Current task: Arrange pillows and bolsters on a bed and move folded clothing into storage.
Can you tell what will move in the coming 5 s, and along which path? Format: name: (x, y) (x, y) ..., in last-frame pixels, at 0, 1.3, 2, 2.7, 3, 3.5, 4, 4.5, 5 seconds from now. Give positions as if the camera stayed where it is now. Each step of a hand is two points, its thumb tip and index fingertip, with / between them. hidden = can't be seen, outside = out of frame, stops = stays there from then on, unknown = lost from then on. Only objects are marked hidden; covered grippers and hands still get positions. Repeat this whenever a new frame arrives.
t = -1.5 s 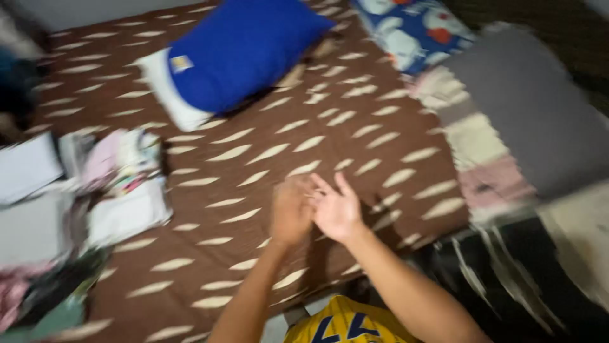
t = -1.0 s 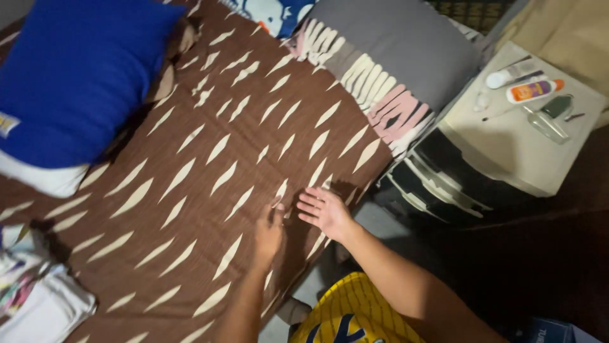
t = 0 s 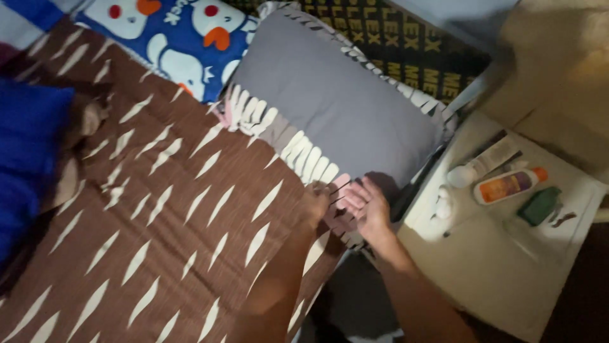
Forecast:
grey pillow with patterned edges: (338, 119) (337, 126) (226, 264) (186, 303) (185, 306) (140, 332) (136, 326) (147, 306) (159, 295)
left hand: (327, 188)/(316, 182) (309, 191)/(312, 198) (148, 323)/(152, 315) outside outside outside outside/(130, 336) (163, 340)/(134, 326) outside
right hand: (368, 183)/(362, 178) (361, 191)/(357, 186) (294, 272)/(302, 255) (238, 336)/(253, 306) (238, 333)/(251, 311) outside (180, 293)/(165, 282) (293, 200)/(290, 187) (241, 202)/(243, 188)

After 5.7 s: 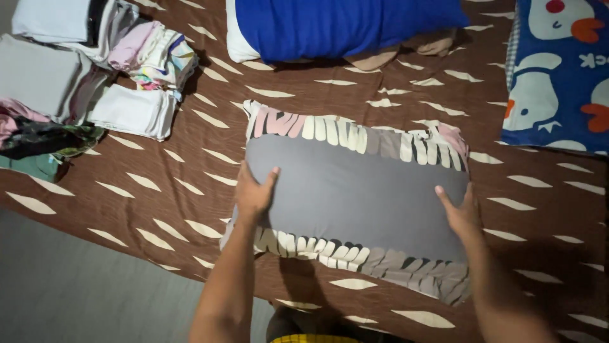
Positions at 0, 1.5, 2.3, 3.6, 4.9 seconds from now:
grey pillow with patterned edges: (357, 197) (234, 190) outside outside outside
left hand: (277, 170)/(245, 158) (95, 223)/(117, 223) outside outside outside
right hand: (436, 189)/(471, 181) (318, 138)/(336, 124) outside outside outside

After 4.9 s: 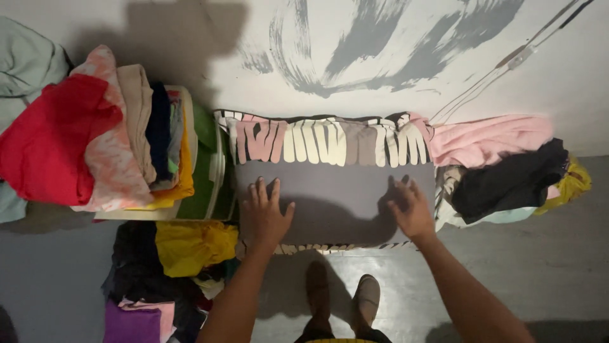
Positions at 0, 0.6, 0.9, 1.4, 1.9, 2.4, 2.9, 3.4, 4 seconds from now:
grey pillow with patterned edges: (335, 186) (333, 187) (324, 194) (324, 194) (324, 194) hidden hidden hidden hidden
left hand: (292, 205)/(275, 179) (327, 230)/(319, 199) (374, 242)/(376, 212) (502, 314)/(504, 303) outside outside outside outside outside
right hand: (390, 205)/(398, 182) (372, 226)/(380, 204) (417, 229)/(424, 215) outside outside outside outside outside outside

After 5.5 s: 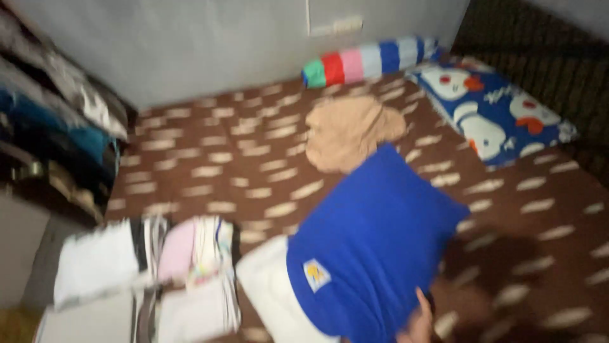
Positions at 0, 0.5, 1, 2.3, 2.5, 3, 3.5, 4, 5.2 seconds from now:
blue pillow with white end: (366, 252) (372, 281) (363, 333) (363, 306) (361, 306) (376, 325) outside outside hidden
right hand: (415, 287)/(398, 278) outside outside (430, 276)/(444, 262) (426, 272)/(429, 266) (460, 283)/(456, 270) outside/(420, 335) outside outside

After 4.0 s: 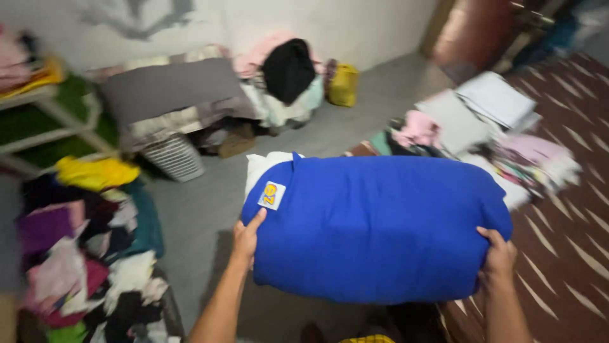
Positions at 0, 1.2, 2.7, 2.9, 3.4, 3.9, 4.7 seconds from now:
blue pillow with white end: (373, 229) (188, 90) (165, 52) (158, 48) (154, 51) (154, 51) hidden
left hand: (264, 213)/(267, 214) (81, 94)/(85, 99) (106, 46)/(91, 39) (105, 41)/(91, 35) (157, 52)/(168, 55) (253, 90)/(268, 100) (420, 279)/(430, 299)
right hand: (481, 230)/(480, 225) (247, 52)/(249, 50) (194, 46)/(198, 32) (188, 37)/(194, 25) (218, 37)/(216, 41) (311, 107)/(306, 101) outside

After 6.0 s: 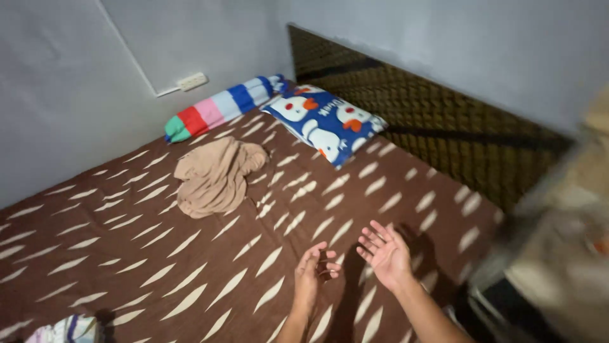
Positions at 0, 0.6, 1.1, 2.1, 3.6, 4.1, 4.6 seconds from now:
blue duck-print pillow: (325, 121) (325, 121) (325, 121) (329, 135) (334, 194) (330, 262) (329, 262)
left hand: (314, 251)/(324, 244) (344, 169)/(344, 167) (340, 149)/(341, 148) (333, 181)/(340, 185) (339, 263)/(325, 274) outside outside
right hand: (391, 226)/(372, 223) (376, 144)/(367, 147) (360, 141)/(357, 143) (347, 173)/(346, 178) (359, 237)/(358, 241) outside (373, 233)/(375, 226)

